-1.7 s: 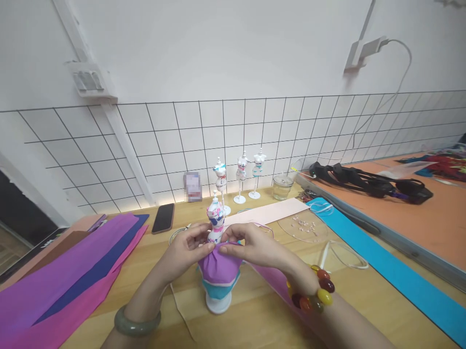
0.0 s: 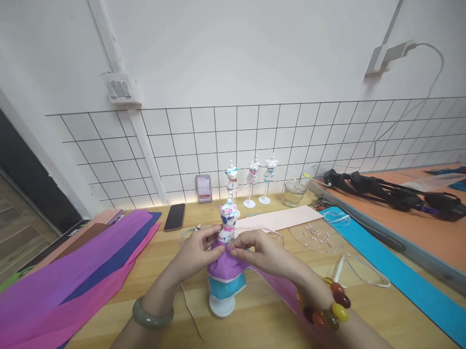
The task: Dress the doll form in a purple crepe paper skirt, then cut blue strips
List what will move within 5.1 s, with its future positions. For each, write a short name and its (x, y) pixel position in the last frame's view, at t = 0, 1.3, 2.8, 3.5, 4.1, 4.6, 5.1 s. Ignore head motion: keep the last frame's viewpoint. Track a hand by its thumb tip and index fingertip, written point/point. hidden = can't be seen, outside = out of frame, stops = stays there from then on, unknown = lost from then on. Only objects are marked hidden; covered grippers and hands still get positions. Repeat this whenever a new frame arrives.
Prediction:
left hand: (227, 246)/(230, 228) (228, 252)/(237, 236) (226, 243)/(232, 229) (222, 245)/(230, 235) (219, 246)/(228, 230) (221, 246)/(230, 231) (224, 245)/(230, 241)
right hand: (231, 253)/(227, 259) (228, 247)/(232, 252) (228, 249)/(226, 250) (232, 245)/(236, 257) (228, 250)/(224, 257) (226, 248)/(224, 253) (227, 245)/(229, 249)

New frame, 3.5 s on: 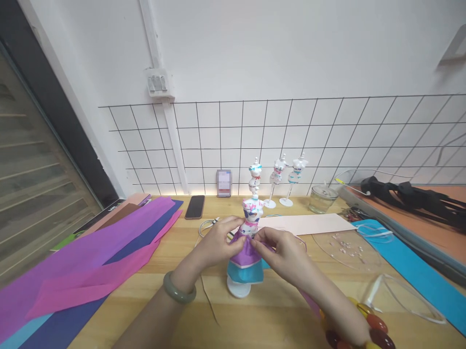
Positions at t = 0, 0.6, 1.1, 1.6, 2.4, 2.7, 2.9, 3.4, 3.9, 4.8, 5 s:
doll dress form with patterned bodice and blue skirt: (251, 219) (250, 219) (253, 219) (252, 218) (252, 218) (252, 217) (250, 216) (245, 214) (241, 212) stops
purple crepe paper skirt strip with white edge: (247, 254) (246, 255) (247, 255) (247, 255) (248, 255) (247, 254) (246, 252) (251, 246) (246, 242) (239, 244) (244, 245)
left hand: (245, 238)/(253, 230) (242, 239)/(252, 225) (244, 239)/(253, 226) (247, 238)/(253, 236) (251, 237)/(253, 234) (248, 232)/(253, 232) (246, 231)/(252, 224) (241, 228)/(244, 215) (242, 226)/(245, 215) (237, 223)/(241, 215) (238, 225)/(242, 218)
right hand: (255, 240)/(259, 252) (251, 244)/(246, 251) (249, 242)/(247, 247) (250, 239)/(251, 244) (251, 238)/(254, 244) (251, 237)/(252, 242) (252, 237)/(250, 239) (258, 238)/(259, 244) (258, 242)/(256, 233) (247, 249)/(241, 240) (255, 232)/(254, 231)

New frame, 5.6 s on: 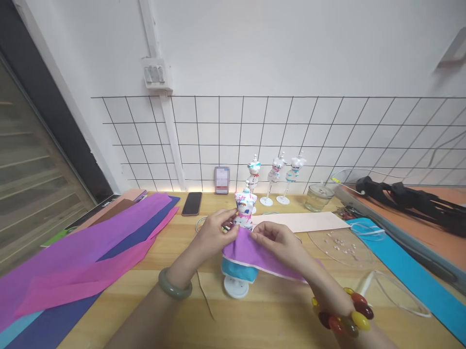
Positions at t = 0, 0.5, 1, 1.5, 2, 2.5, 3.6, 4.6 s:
purple crepe paper skirt strip with white edge: (248, 250) (249, 254) (248, 249) (250, 249) (251, 251) (251, 251) (246, 239) (247, 250)
left hand: (238, 226)/(244, 213) (244, 230)/(247, 217) (243, 229)/(247, 215) (244, 229)/(244, 218) (248, 232)/(252, 221) (248, 233)/(253, 221) (241, 221)/(238, 216) (242, 227)/(239, 216)
right hand: (252, 233)/(254, 241) (249, 233)/(256, 243) (249, 233)/(252, 242) (252, 234)/(249, 238) (253, 235)/(248, 240) (254, 234)/(254, 238) (247, 255)/(247, 231) (252, 231)/(250, 228)

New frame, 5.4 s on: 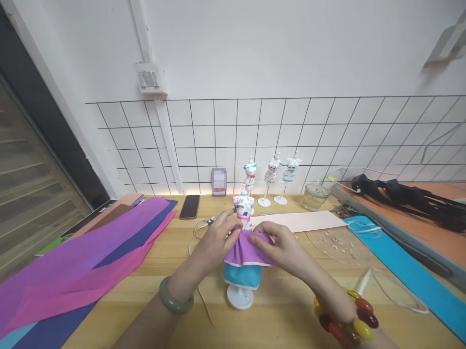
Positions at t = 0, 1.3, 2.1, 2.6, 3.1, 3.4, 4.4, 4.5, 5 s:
left hand: (239, 229)/(246, 232) (241, 230)/(244, 226) (243, 233)/(247, 227) (242, 231)/(245, 226) (242, 237)/(247, 228) stops
right hand: (251, 236)/(257, 244) (249, 234)/(247, 236) (251, 233)/(251, 238) (250, 238)/(249, 243) (253, 236)/(250, 240) (253, 236)/(248, 238) (251, 237)/(246, 238) (251, 236)/(246, 237) (252, 234)/(252, 236)

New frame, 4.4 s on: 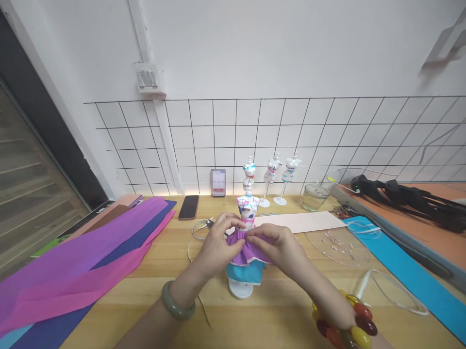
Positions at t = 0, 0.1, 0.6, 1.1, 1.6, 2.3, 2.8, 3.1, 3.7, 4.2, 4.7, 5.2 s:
doll dress form with patterned bodice and blue skirt: (248, 214) (247, 214) (248, 215) (250, 217) (246, 217) (243, 216) (243, 217) (243, 217) (245, 219) (246, 219) (241, 217) (228, 211)
purple crepe paper skirt strip with white edge: (248, 250) (247, 250) (248, 251) (249, 252) (246, 253) (246, 251) (246, 252) (245, 252) (246, 253) (246, 253) (244, 251) (230, 245)
left hand: (242, 239)/(247, 230) (242, 238)/(247, 230) (242, 239)/(248, 231) (243, 240)/(245, 234) (243, 233)/(239, 227) (240, 235)/(236, 221) (244, 239)/(241, 218) (245, 237)/(247, 221) (247, 241)/(250, 223) (246, 239)/(250, 224) (245, 233)/(245, 222) (236, 226)/(233, 220)
right hand: (250, 238)/(244, 239) (250, 237)/(244, 238) (251, 235)/(250, 237) (251, 236)/(256, 238) (251, 237)/(253, 238) (249, 245)/(257, 251) (251, 240)/(250, 249) (252, 243)/(247, 250) (250, 239)/(251, 246) (252, 238)/(255, 244) (251, 235)/(254, 234) (245, 253)/(235, 257)

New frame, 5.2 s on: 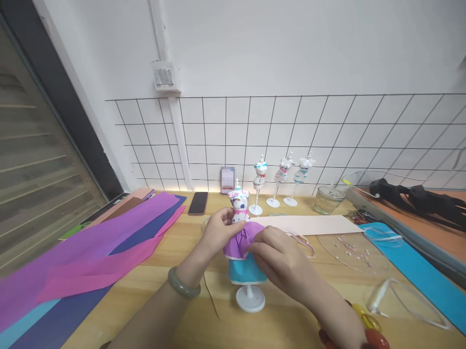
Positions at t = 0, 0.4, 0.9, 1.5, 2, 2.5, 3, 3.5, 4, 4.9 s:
doll dress form with patterned bodice and blue skirt: (240, 207) (235, 205) (248, 214) (251, 215) (252, 216) (250, 214) (251, 215) (253, 217) (252, 219) (234, 206)
purple crepe paper skirt strip with white edge: (242, 240) (237, 239) (248, 256) (253, 255) (252, 255) (255, 251) (254, 253) (255, 255) (256, 258) (242, 240)
left hand: (248, 222)/(244, 216) (243, 218)/(238, 214) (250, 233)/(250, 223) (254, 234)/(257, 224) (252, 236)/(258, 223) (252, 235)/(254, 220) (255, 238)/(255, 220) (257, 242)/(258, 219) (261, 240)/(258, 218) (245, 218)/(239, 210)
right hand: (257, 249)/(247, 252) (252, 257)/(245, 265) (257, 237)/(257, 243) (254, 241)/(264, 254) (256, 239)/(269, 254) (259, 237)/(264, 248) (260, 239)/(259, 244) (260, 238)/(264, 243) (260, 240)/(265, 242) (257, 262)/(246, 263)

